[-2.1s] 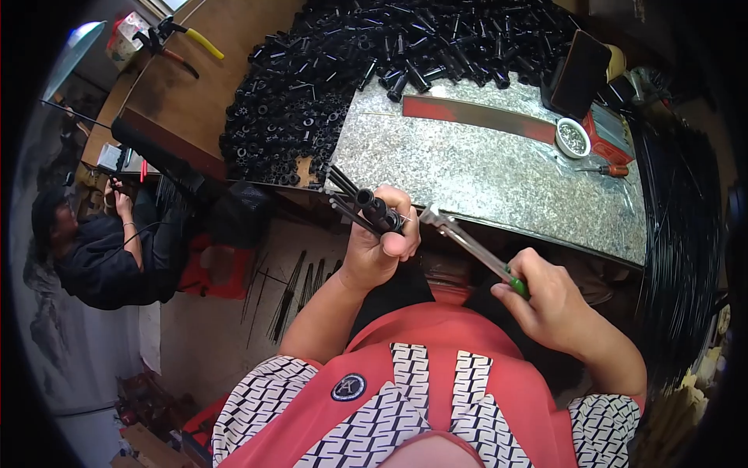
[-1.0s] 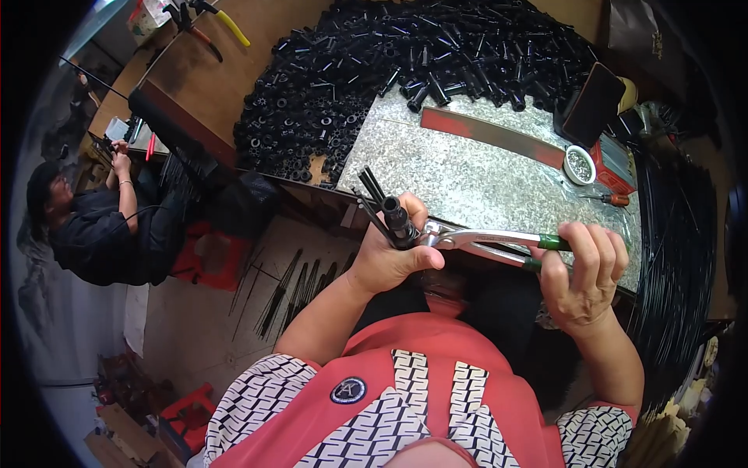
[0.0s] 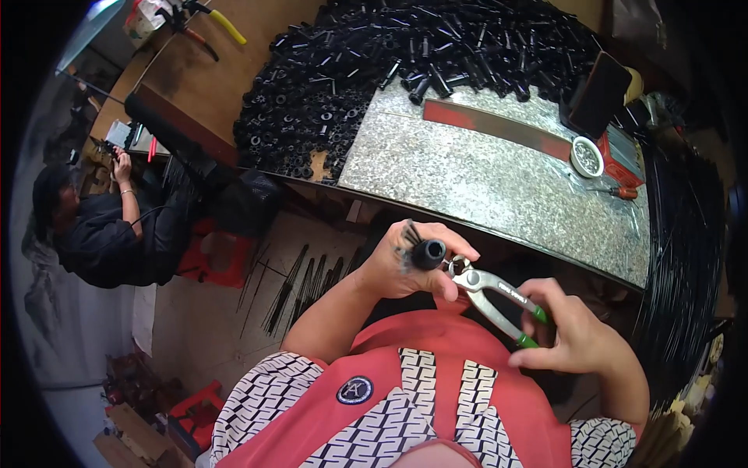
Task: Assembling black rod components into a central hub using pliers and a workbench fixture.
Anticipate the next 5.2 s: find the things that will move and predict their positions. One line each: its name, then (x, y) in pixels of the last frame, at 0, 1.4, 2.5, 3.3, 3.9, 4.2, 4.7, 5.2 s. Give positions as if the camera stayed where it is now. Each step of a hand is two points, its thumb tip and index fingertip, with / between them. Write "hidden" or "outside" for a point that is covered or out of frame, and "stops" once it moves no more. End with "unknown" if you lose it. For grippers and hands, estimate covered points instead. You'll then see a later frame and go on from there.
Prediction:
green-handled steel pincers: (497, 301) (505, 280) (582, 138) (572, 135) (553, 185) (544, 192) (538, 188) (493, 220)
bundle of black umbrella ribs with runner: (423, 253) (455, 247) (422, 236) (396, 231) (437, 247) (445, 251) (436, 247) (425, 241)
left hand: (454, 308)/(468, 256) (478, 298)/(478, 255) (468, 270)/(469, 222) (452, 255)/(450, 210) (483, 281)/(479, 210) (487, 287)/(486, 220) (481, 281)/(477, 217) (461, 286)/(453, 195)
right hand: (519, 361)/(524, 305) (536, 311)/(518, 270) (599, 166)/(604, 159) (590, 163)/(593, 160) (510, 218)/(504, 221) (497, 228)/(494, 229) (489, 224)/(490, 218) (459, 261)/(460, 243)

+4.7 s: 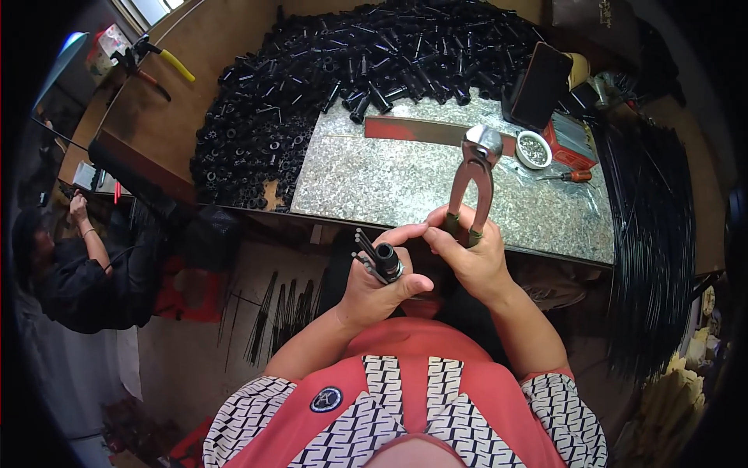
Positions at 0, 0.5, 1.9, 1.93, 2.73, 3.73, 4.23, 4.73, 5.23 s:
green-handled steel pincers: (472, 187) (433, 226) (410, 248) (408, 257) (409, 279) (428, 277) (430, 276) (430, 285) (468, 213)
bundle of black umbrella ribs with runner: (381, 261) (367, 258) (339, 245) (335, 246) (327, 254) (359, 254) (352, 252) (354, 263) (276, 230)
left hand: (429, 285)/(418, 226) (406, 294)/(390, 209) (368, 287)/(381, 211) (366, 288)/(378, 213) (360, 293)/(390, 241) (407, 291)/(403, 253) (393, 298)/(400, 241) (405, 283)/(401, 267) (255, 241)/(328, 201)
right hand: (428, 230)/(429, 224) (403, 270)/(401, 254) (433, 299)/(430, 268) (439, 301)/(433, 266) (466, 292)/(433, 254) (484, 289)/(450, 248) (488, 293)/(454, 245) (481, 299)/(448, 263) (482, 247)/(488, 198)

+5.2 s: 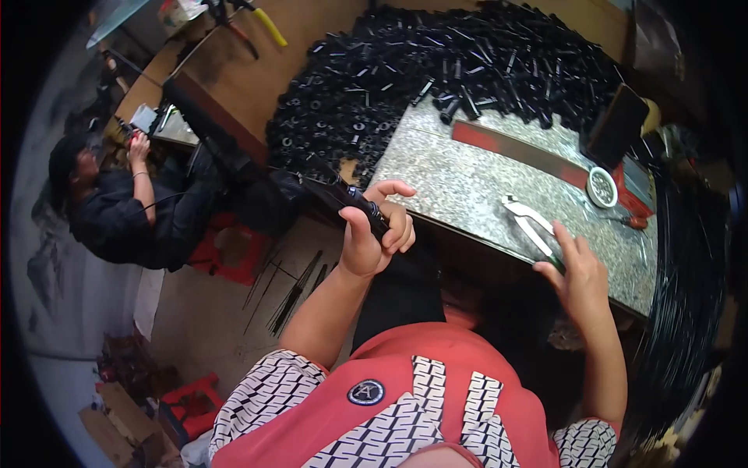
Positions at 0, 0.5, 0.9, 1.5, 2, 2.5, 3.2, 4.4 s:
green-handled steel pincers: (539, 234) (609, 257) stops
bundle of black umbrella ribs with runner: (356, 207) (429, 245) (584, 299) (535, 263) (525, 288) (536, 259) (552, 240) (522, 235)
left hand: (335, 212)/(412, 191) (316, 177)/(374, 172) (487, 271)/(518, 307) (575, 215)/(566, 152) (593, 248)/(592, 237) (580, 204)/(574, 196) (354, 153)/(346, 153) (491, 145)/(504, 118)
right hand: (540, 270)/(556, 224) (476, 336)/(480, 287) (647, 334)/(613, 289) (471, 319)/(477, 305) (562, 284)/(557, 239) (550, 239)/(545, 204) (567, 214)/(575, 207) (524, 211)/(536, 201)

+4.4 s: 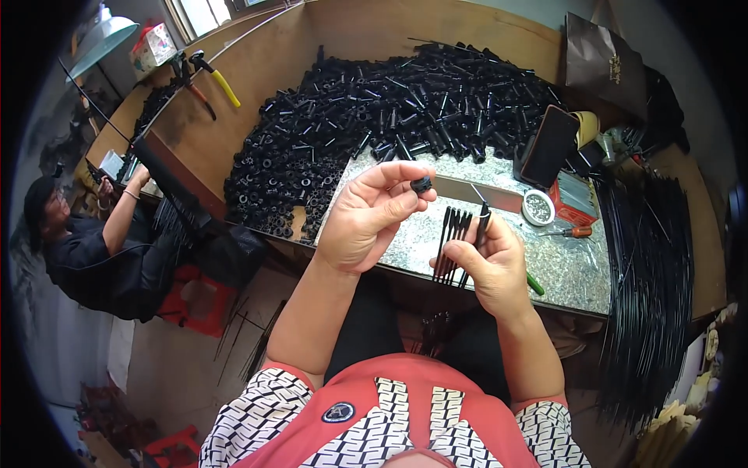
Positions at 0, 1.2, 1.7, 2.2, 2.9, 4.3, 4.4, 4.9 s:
bundle of black umbrella ribs with runner: (450, 267) (443, 275) (445, 274) (444, 273) (441, 271) (437, 274) (437, 277) (439, 282)
small round black notched hub: (422, 185) (445, 204) (443, 204) (442, 205) (436, 207) (435, 216) (434, 217) (437, 223)
left hand: (408, 194)/(419, 168) (439, 224)/(447, 185) (437, 223)/(446, 188) (432, 224)/(447, 192) (425, 225)/(438, 195) (418, 225)/(433, 206) (416, 227)/(431, 208) (419, 232)/(440, 201)
right hand: (449, 245)/(460, 235) (440, 249)/(443, 228) (440, 248)/(439, 224) (440, 248)/(438, 226) (431, 257)/(440, 237) (431, 256)/(425, 240) (430, 257)/(425, 248) (438, 259)/(419, 248)

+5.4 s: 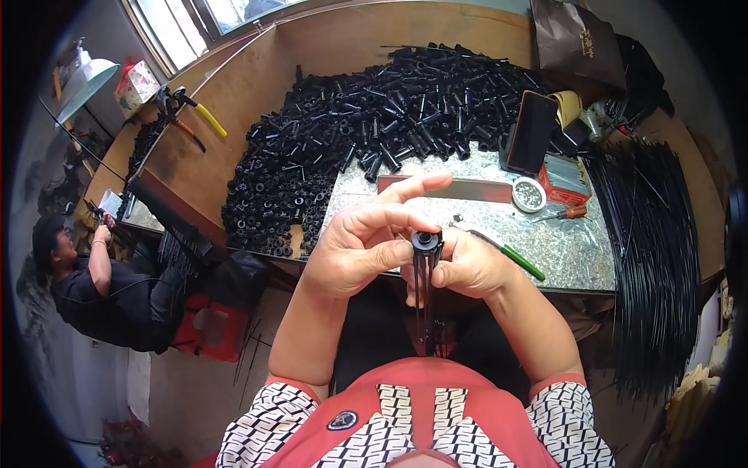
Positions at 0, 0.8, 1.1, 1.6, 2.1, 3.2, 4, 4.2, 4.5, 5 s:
green-handled steel pincers: (500, 250) (500, 250) (500, 250) (500, 250) (500, 250) (500, 250) (511, 238) (514, 223) (496, 284) (453, 263)
bundle of black umbrella ribs with runner: (428, 288) (420, 257) (383, 259) (374, 257) (376, 261) (369, 277) (356, 281) (354, 286) (368, 288) (389, 291)
small round black notched hub: (425, 240) (407, 206) (369, 242) (361, 243) (366, 249) (367, 268) (354, 272) (353, 277) (366, 280) (386, 284)
left hand: (411, 251)/(433, 227) (408, 227)/(398, 188) (373, 260)/(374, 225) (367, 259)/(360, 229) (363, 261)/(364, 238) (388, 273)/(369, 230) (381, 274)/(372, 274) (379, 275)/(367, 278) (398, 294)/(369, 259) (421, 302)/(395, 249)
right hand: (436, 277)/(408, 272) (405, 247)/(414, 246) (377, 270)/(379, 263) (367, 267)/(370, 262) (367, 277)/(373, 269) (367, 284)/(373, 252) (500, 265)/(513, 263) (495, 264)/(503, 264) (464, 302)/(483, 291) (502, 247)/(505, 240)

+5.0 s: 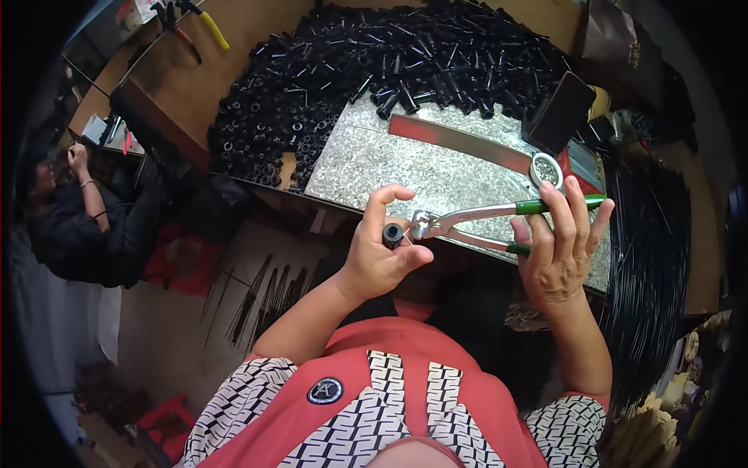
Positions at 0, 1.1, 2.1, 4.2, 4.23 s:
green-handled steel pincers: (491, 226) (462, 271) (455, 281) (535, 142) (533, 146)
bundle of black umbrella ribs with runner: (394, 242) (395, 252) (410, 259) (398, 256) (398, 256)
small round black notched hub: (392, 233) (395, 245) (409, 253) (399, 250) (400, 250)
left hand: (431, 261)/(406, 195) (433, 289)/(425, 249) (441, 299)/(440, 253) (441, 288)/(427, 214) (441, 287)/(427, 214)
right hand: (523, 220)/(533, 214) (486, 304)/(498, 264) (486, 313)/(465, 285) (535, 170)/(538, 169) (524, 169)/(526, 171)

